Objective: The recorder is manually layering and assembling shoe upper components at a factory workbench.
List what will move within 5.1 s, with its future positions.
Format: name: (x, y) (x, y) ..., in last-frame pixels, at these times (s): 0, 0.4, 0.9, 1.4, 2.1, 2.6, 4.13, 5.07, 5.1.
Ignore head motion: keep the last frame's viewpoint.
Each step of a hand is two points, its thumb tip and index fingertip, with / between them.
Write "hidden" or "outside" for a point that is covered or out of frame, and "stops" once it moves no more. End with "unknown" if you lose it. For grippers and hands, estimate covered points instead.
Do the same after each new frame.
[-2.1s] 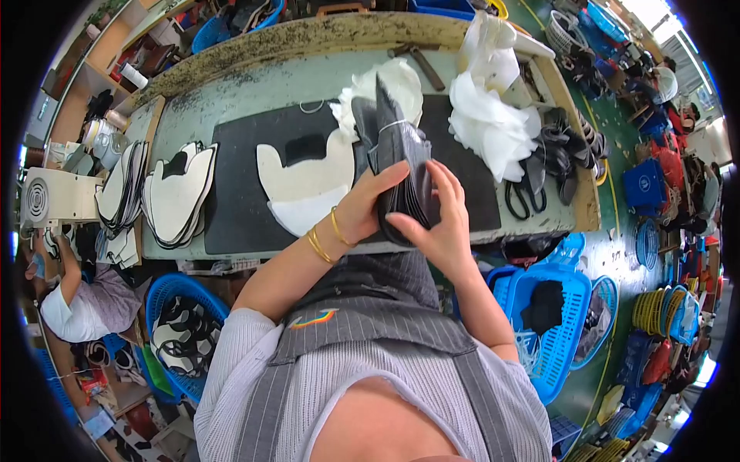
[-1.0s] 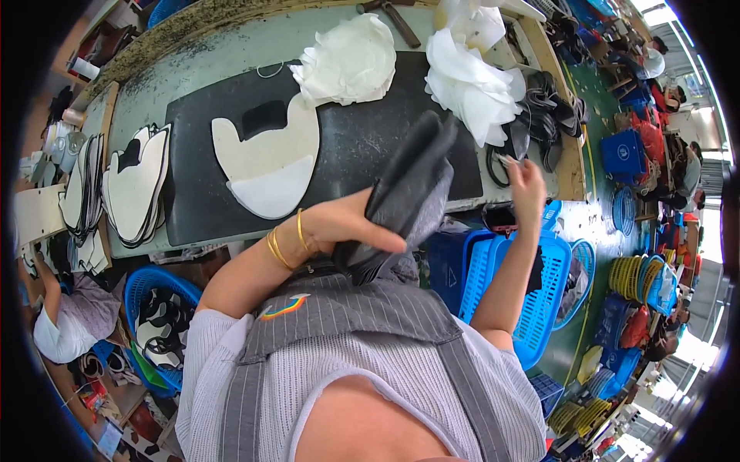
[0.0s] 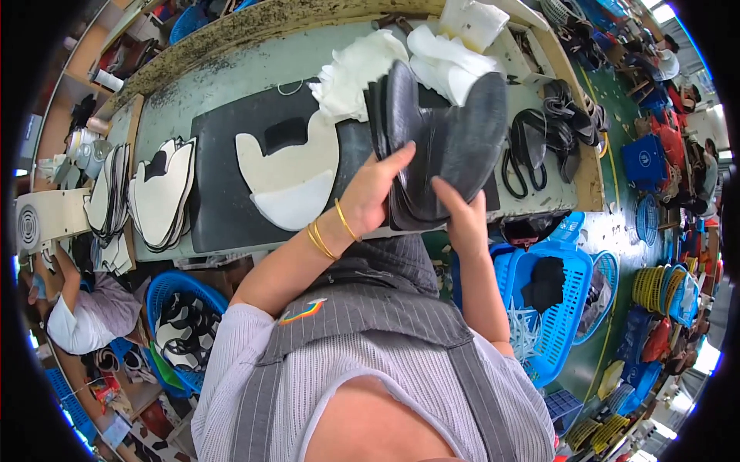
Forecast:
stack of black lining pieces: (437, 150) (471, 147) (465, 146) stops
black lining piece: hidden hidden (491, 149) (530, 130) (382, 136) (332, 144) (329, 221) (312, 203) (307, 197)
left hand: (412, 142)/(423, 136) (444, 133)/(455, 134) (320, 219)/(309, 200) (352, 74)/(346, 54) (353, 143)/(362, 130) (323, 158)/(335, 149) (321, 171)/(330, 178) (269, 190)/(271, 179) (264, 183)/(263, 172)
right hand: (434, 184)/(441, 158) (502, 172)/(529, 157) (494, 165)/(496, 164) (543, 147)/(543, 130) (362, 139)/(372, 129) (342, 167)/(328, 149) (483, 274)/(488, 272) (351, 169)/(343, 162) (340, 164)/(336, 155)

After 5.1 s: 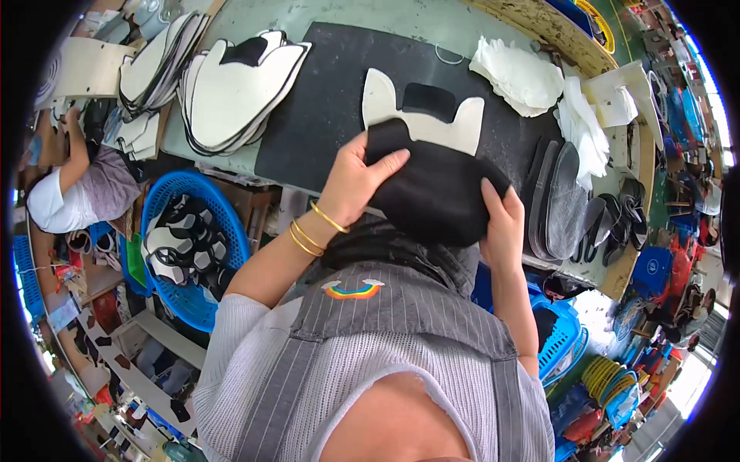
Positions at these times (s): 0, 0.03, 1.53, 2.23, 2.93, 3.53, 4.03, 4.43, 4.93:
black lining piece: (434, 191) (429, 181) (419, 152) (418, 157) (429, 162) (413, 156) stops
left hand: (405, 157)/(408, 145) (398, 146)/(399, 132) (403, 205)/(414, 163) (401, 215)/(413, 203) (428, 187)/(418, 135) (378, 116)/(382, 93) (385, 117)/(387, 87) (236, 138)/(222, 121) (229, 135)/(226, 124)
right hand: (488, 182)/(478, 168) (479, 170)/(474, 157) (463, 137)/(469, 141) (473, 144)/(478, 145) (479, 135)/(484, 134) (414, 153)/(409, 116) (400, 185)/(387, 133) unknown

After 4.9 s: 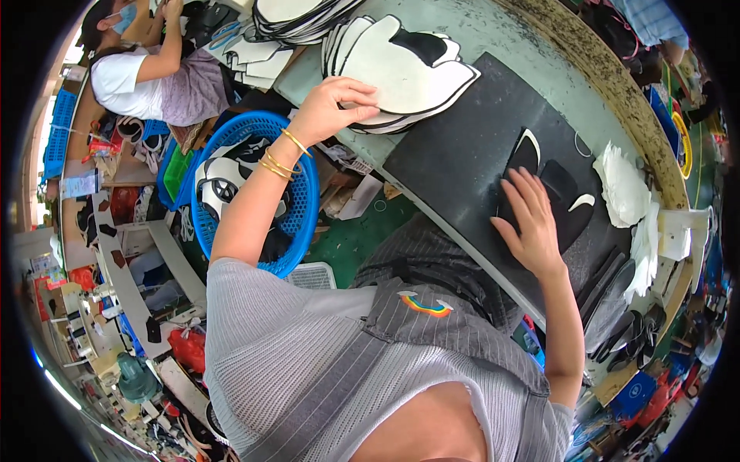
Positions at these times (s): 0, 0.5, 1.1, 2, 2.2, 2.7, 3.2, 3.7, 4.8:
cream shoe upper: (399, 76) outside (542, 221) (543, 229) stops
thin translucent adhesive toe piece: hidden hidden hidden (631, 166) (688, 197) (635, 213) (617, 208) (609, 216) (622, 223)
left hand: (374, 115)/(374, 103) (315, 10)/(314, 4) (553, 260)/(556, 243) (607, 210)/(603, 191) (612, 212)/(604, 194) (627, 208)/(627, 206) (612, 221)/(616, 219) (605, 229)/(604, 227) (620, 229)/(612, 225)
right hand: (497, 214)/(512, 178) (369, 144)/(385, 111) (633, 197)/(634, 194) (634, 173)/(634, 172) (700, 220)/(696, 219) (621, 224)/(630, 220) (615, 230)/(627, 219) (611, 235)/(620, 227) (627, 228)/(623, 225)

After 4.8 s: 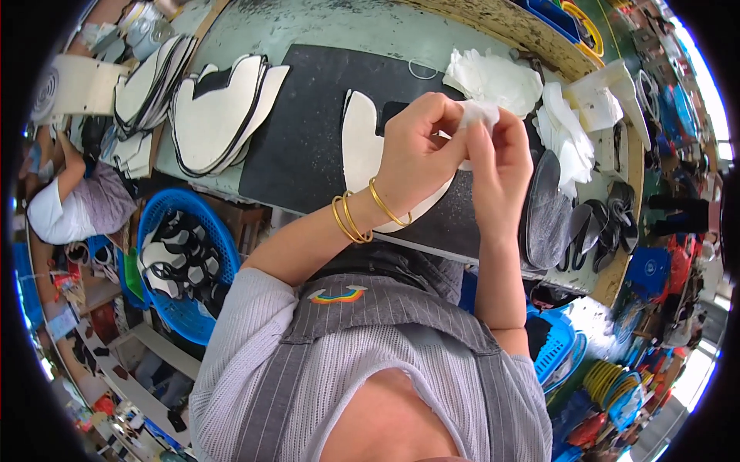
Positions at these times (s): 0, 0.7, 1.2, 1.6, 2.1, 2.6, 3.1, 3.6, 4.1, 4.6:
thin translucent adhesive toe piece: (476, 118) (352, 116) (423, 184) (387, 199) (387, 197) (390, 210) stops
white half-moon toe stiffener: hidden hidden hidden hidden hidden hidden (572, 149) (591, 105) (601, 90) (459, 150)
left hand: (472, 125)/(461, 126) (325, 94)/(330, 111) (384, 185)/(385, 175) (360, 184)/(356, 167) (389, 260)/(400, 207) (466, 206)/(464, 177) (561, 160)/(567, 144) (567, 169)/(555, 147) (600, 97)/(591, 91) (441, 131)/(447, 133)
right hand: (478, 119)/(476, 120) (529, 89)/(548, 79) (448, 162)/(440, 156) (414, 204)/(417, 201) (422, 197)/(435, 195) (584, 167)/(586, 168) (576, 141)/(570, 123) (604, 121)/(601, 116) (611, 115)/(605, 106) (495, 130)/(506, 96)

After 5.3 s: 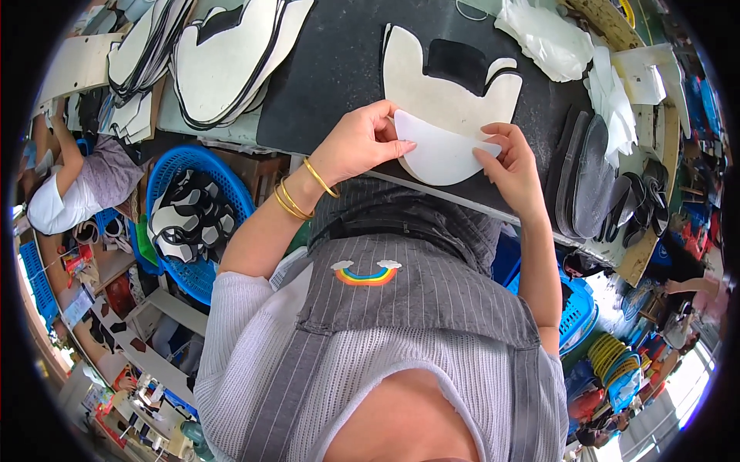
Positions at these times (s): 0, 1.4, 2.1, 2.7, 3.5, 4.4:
white half-moon toe stiffener: (443, 152) (415, 145) stops
black lining piece: hidden (547, 140) (527, 127) (500, 146) (489, 212) (495, 191)
left hand: (413, 143)/(408, 127) (533, 170)/(536, 163) (512, 127)/(527, 121) (524, 134)/(523, 133) (494, 133)/(496, 151) (450, 139)/(494, 199)
right hand: (478, 150)/(486, 130) (546, 159)/(555, 149) (530, 153)/(540, 127) (531, 139)/(535, 128) (556, 207)/(549, 205) (566, 160)/(517, 126)

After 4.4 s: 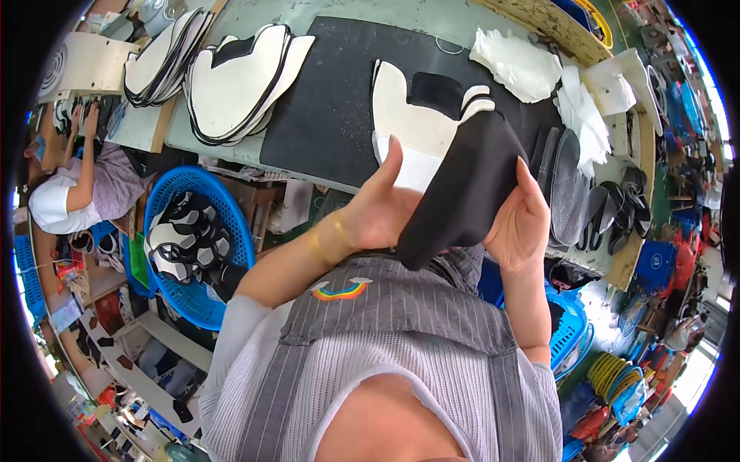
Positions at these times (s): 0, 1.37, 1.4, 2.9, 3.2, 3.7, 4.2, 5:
black lining piece: (465, 191) (425, 145) (424, 144) (422, 145) (422, 145) (422, 145) (422, 145) hidden
cream shoe upper: (231, 87) (231, 87) (231, 87) (231, 87) (231, 87) (234, 87) (226, 73) (430, 122)
left hand: (427, 154)/(468, 204) (386, 120)/(379, 93) (386, 121)/(379, 92) (391, 104)/(400, 89) (392, 122)/(395, 86) (249, 123)/(233, 111) (223, 103)/(220, 107) (435, 195)/(443, 175)
right hand: (529, 163)/(482, 139) (468, 150)/(475, 163) (468, 150)/(474, 162) (409, 145)/(403, 110) (401, 245)/(378, 202) (401, 175)/(395, 129) (356, 150)/(348, 112) (531, 95)/(528, 76)

